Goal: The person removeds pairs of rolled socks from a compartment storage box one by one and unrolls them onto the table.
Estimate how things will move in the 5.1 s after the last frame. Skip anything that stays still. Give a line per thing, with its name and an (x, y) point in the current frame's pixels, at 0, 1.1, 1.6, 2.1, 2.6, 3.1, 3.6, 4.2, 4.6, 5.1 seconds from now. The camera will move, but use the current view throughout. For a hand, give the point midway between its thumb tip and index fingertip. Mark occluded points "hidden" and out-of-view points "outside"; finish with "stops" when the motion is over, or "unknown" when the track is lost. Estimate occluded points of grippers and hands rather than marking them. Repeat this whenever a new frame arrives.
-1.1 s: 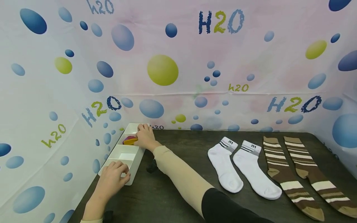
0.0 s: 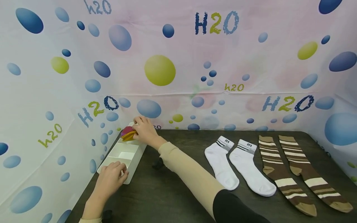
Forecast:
maroon sock with yellow cuff: (128, 133) (145, 134) (153, 146) (165, 158) (169, 161) (172, 164) (172, 165) (170, 166) (170, 164) (168, 163)
left hand: (124, 174) (122, 171) (126, 165) (137, 164) (152, 158) (163, 168) (173, 183) (165, 182) (160, 176) (164, 179)
right hand: (135, 133) (151, 134) (160, 146) (171, 158) (175, 161) (177, 166) (177, 162) (178, 164) (177, 167) (172, 160)

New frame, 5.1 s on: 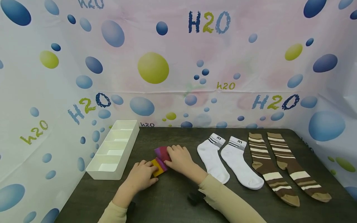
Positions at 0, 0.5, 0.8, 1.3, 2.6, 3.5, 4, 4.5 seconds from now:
maroon sock with yellow cuff: (161, 160) (159, 159) (161, 157) (165, 155) (169, 152) (169, 153) (167, 150) (166, 149)
left hand: (157, 176) (160, 177) (160, 177) (161, 177) (161, 181) (160, 181) (152, 175) (147, 155)
right hand: (165, 158) (161, 152) (163, 149) (167, 141) (184, 129) (179, 137) (185, 136) (186, 145)

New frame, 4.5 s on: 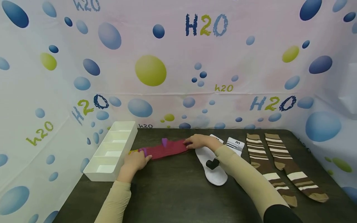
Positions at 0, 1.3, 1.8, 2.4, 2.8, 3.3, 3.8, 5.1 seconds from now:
maroon sock with yellow cuff: (165, 150) (171, 159) (177, 163) (181, 164) (181, 163) (181, 163) (181, 161) (170, 153)
left hand: (145, 157) (163, 142) (176, 144) (184, 146) (183, 141) (178, 136) (180, 135) (172, 121)
right hand: (184, 146) (178, 195) (174, 203) (169, 206) (173, 202) (173, 189) (174, 186) (167, 184)

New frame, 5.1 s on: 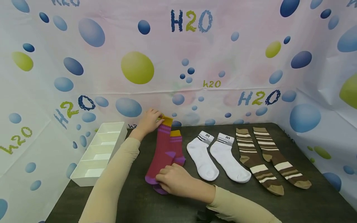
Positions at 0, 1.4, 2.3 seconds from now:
maroon sock with yellow cuff: (161, 152) (148, 163) (148, 164)
left hand: (162, 120) (145, 130) (149, 142)
right hand: (159, 183) (141, 195) (142, 199)

